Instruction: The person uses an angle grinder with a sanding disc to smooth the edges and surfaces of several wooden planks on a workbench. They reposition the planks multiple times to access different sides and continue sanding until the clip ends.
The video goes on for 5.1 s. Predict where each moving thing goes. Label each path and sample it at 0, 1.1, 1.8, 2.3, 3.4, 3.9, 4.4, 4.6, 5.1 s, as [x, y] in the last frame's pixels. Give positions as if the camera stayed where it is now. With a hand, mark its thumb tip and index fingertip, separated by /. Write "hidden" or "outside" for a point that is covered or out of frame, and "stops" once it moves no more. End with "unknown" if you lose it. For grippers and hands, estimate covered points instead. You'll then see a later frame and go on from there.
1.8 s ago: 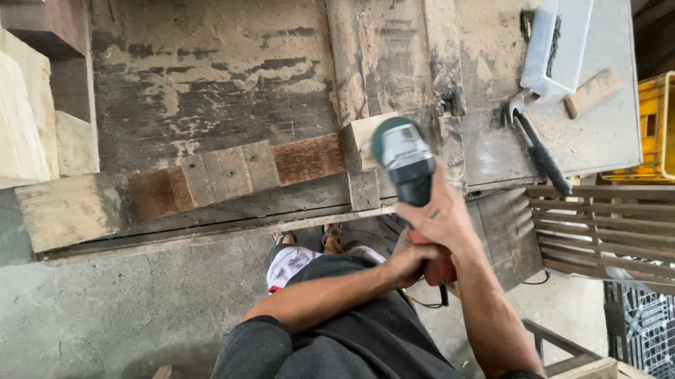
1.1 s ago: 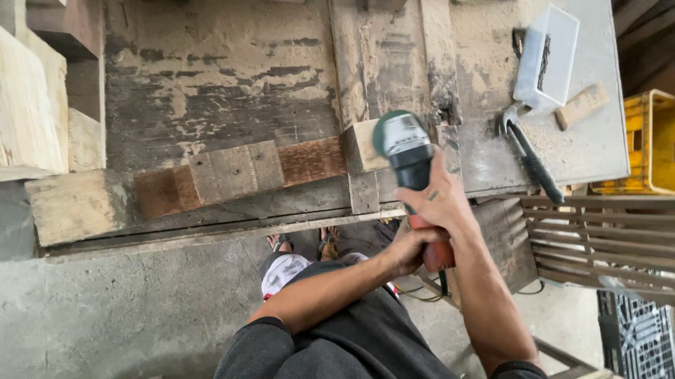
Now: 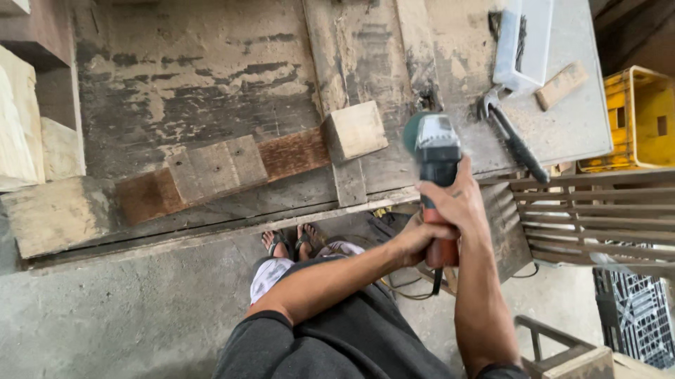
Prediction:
angle grinder with green sanding disc: [439, 181] [440, 185] [254, 236] [246, 251] [324, 232] [305, 209] [312, 224] [301, 188] [275, 207]
left hand: [458, 234]/[459, 214] [467, 249]/[463, 222] [304, 305]/[313, 261] [299, 326]/[306, 281] [353, 305]/[355, 277] [343, 276]/[345, 252] [347, 277]/[347, 243] [338, 255]/[344, 233] [324, 257]/[328, 234]
right hand: [427, 184]/[460, 153] [422, 200]/[456, 152] [234, 261]/[262, 187] [229, 277]/[261, 204] [299, 249]/[341, 195] [283, 224]/[326, 172] [284, 225]/[324, 183] [276, 204]/[319, 169] [260, 219]/[293, 158]

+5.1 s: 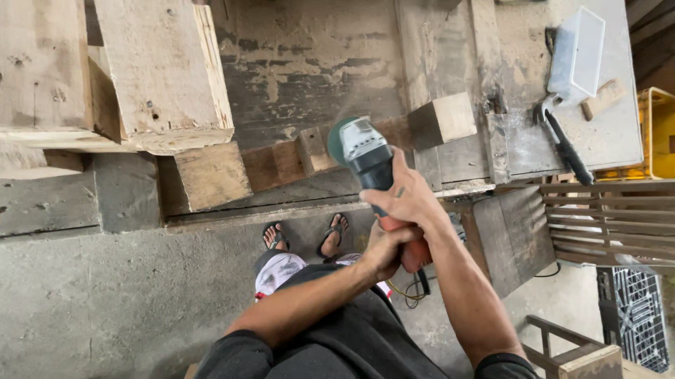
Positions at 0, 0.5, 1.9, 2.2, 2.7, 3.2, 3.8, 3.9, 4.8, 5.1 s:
angle grinder with green sanding disc: [380, 184] [386, 180] [373, 177] [364, 184] [365, 194] [449, 170] [528, 171] [534, 174] [423, 134] [419, 133]
wooden plank with three blocks: [322, 149] [322, 149] [322, 149] [322, 149] [322, 149] [322, 149] [336, 142] [343, 142] [480, 143] [480, 143]
left hand: [421, 228]/[420, 211] [423, 226]/[422, 209] [413, 228]/[413, 211] [403, 232]/[404, 213] [403, 249]/[407, 229] [460, 228]/[455, 203] [320, 173]/[310, 116] [327, 172]/[320, 120] [469, 167]/[450, 150] [473, 163]/[455, 144]
right hand: [371, 192]/[398, 145] [373, 191]/[397, 147] [361, 190]/[386, 145] [350, 198]/[378, 146] [353, 209]/[378, 156] [433, 181]/[461, 150] [518, 186]/[517, 162] [524, 184]/[521, 164] [420, 153]/[420, 123] [420, 158]/[417, 123]

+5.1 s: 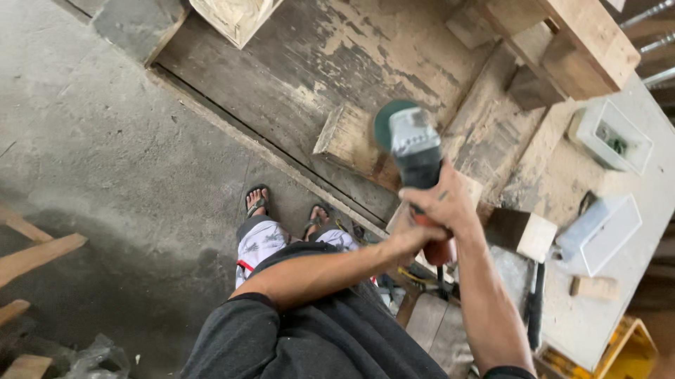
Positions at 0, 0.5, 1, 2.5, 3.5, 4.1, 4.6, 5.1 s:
angle grinder with green sanding disc: [421, 175] [415, 184] [441, 167] [581, 234] [587, 303] [555, 312] [460, 304] [427, 304]
wooden plank with three blocks: [459, 192] [459, 192] [459, 192] [379, 165] [393, 147] [351, 157] [362, 161] [362, 161]
left hand: [446, 237]/[443, 211] [454, 224]/[447, 195] [476, 215]/[466, 193] [355, 169]/[318, 125] [388, 138]/[402, 132] [322, 168]/[358, 129] [453, 364]/[448, 322] [425, 371]/[434, 341]
right hand: [405, 194]/[425, 165] [410, 197]/[419, 162] [432, 186]/[440, 157] [578, 251]/[559, 222] [614, 317]/[596, 287] [548, 324]/[541, 295] [446, 312]/[463, 293] [417, 311]/[460, 294]

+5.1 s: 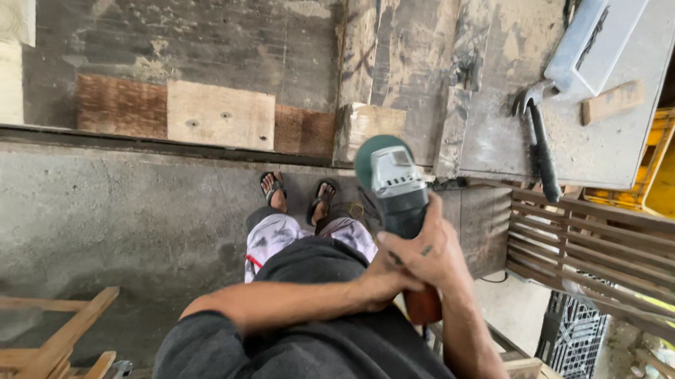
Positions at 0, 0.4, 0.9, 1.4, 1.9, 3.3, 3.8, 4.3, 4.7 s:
angle grinder with green sanding disc: [404, 221] [388, 214] [437, 225] [447, 225] [446, 198] [418, 197] [408, 193] [424, 166] [428, 158]
left hand: [427, 287]/[428, 253] [417, 277]/[420, 243] [464, 286]/[464, 250] [475, 275]/[463, 229] [478, 245]/[463, 204] [450, 255]/[452, 216] [440, 247]/[444, 216] [452, 219]/[454, 190] [459, 211]/[459, 184]
right hand: [390, 236]/[433, 196] [378, 231]/[415, 182] [429, 226]/[455, 189] [437, 214]/[454, 184] [438, 192]/[454, 165] [409, 203]/[438, 163] [401, 197]/[428, 157] [409, 165]/[441, 129] [417, 155]/[443, 129]

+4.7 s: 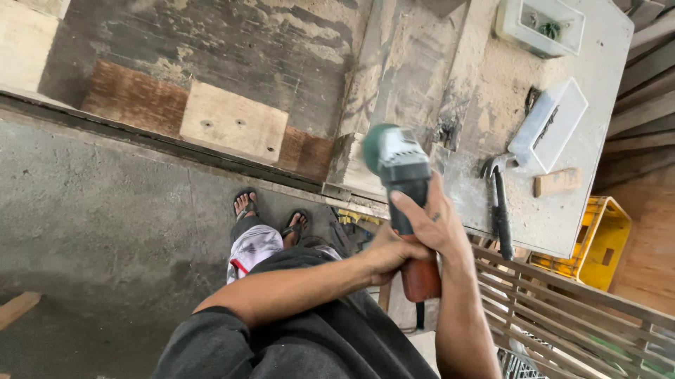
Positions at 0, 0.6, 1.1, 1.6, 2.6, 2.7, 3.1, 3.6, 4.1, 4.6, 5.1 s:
angle grinder with green sanding disc: [408, 202] [442, 224] [404, 211] [420, 228] [399, 236] [420, 244] [402, 225] [415, 163] [421, 188] [393, 239] [434, 218]
left hand: [430, 254]/[432, 230] [454, 276]/[458, 260] [424, 267]/[427, 239] [431, 285]/[434, 255] [412, 300]/[421, 271] [426, 302]/[434, 273] [425, 285]/[427, 241] [444, 209]/[446, 196] [440, 239]/[433, 218] [419, 285]/[394, 251] [427, 268]/[409, 222]
right hand: [400, 198]/[424, 180] [431, 213]/[453, 204] [395, 208]/[422, 187] [407, 222]/[436, 204] [388, 236]/[419, 215] [404, 233]/[435, 218] [387, 230]/[416, 192] [403, 163]/[430, 139] [414, 193]/[427, 168] [390, 255]/[396, 213] [432, 225]/[431, 205]

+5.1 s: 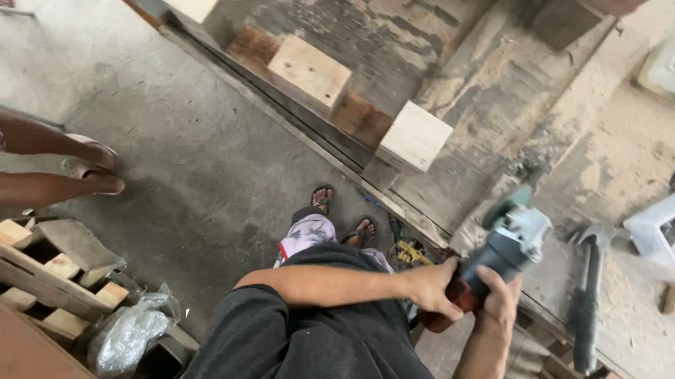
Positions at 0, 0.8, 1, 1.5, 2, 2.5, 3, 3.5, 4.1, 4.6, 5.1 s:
angle grinder with green sanding disc: [490, 265] [529, 286] [522, 291] [496, 252] [479, 234] [466, 236] [471, 214] [496, 178] [526, 190] [520, 187] [517, 185]
wooden plank with three blocks: [309, 74] [336, 80] [331, 107] stops
left hand: [459, 315]/[459, 260] [341, 132]/[360, 93] [330, 159]/[334, 115] [439, 300]/[449, 255] [485, 307]/[489, 279] [473, 314]/[480, 286] [493, 287]/[498, 264] [550, 233]/[542, 214] [568, 256]/[557, 228] [566, 251]/[546, 213] [565, 241]/[543, 203]
right hand: [485, 271]/[493, 251] [526, 292]/[538, 274] [522, 296]/[533, 276] [475, 254]/[498, 237] [457, 230]/[505, 219] [451, 232]/[500, 223] [459, 218]/[506, 203] [477, 183]/[503, 148] [511, 198]/[546, 163] [506, 202]/[532, 157] [506, 198]/[529, 154]

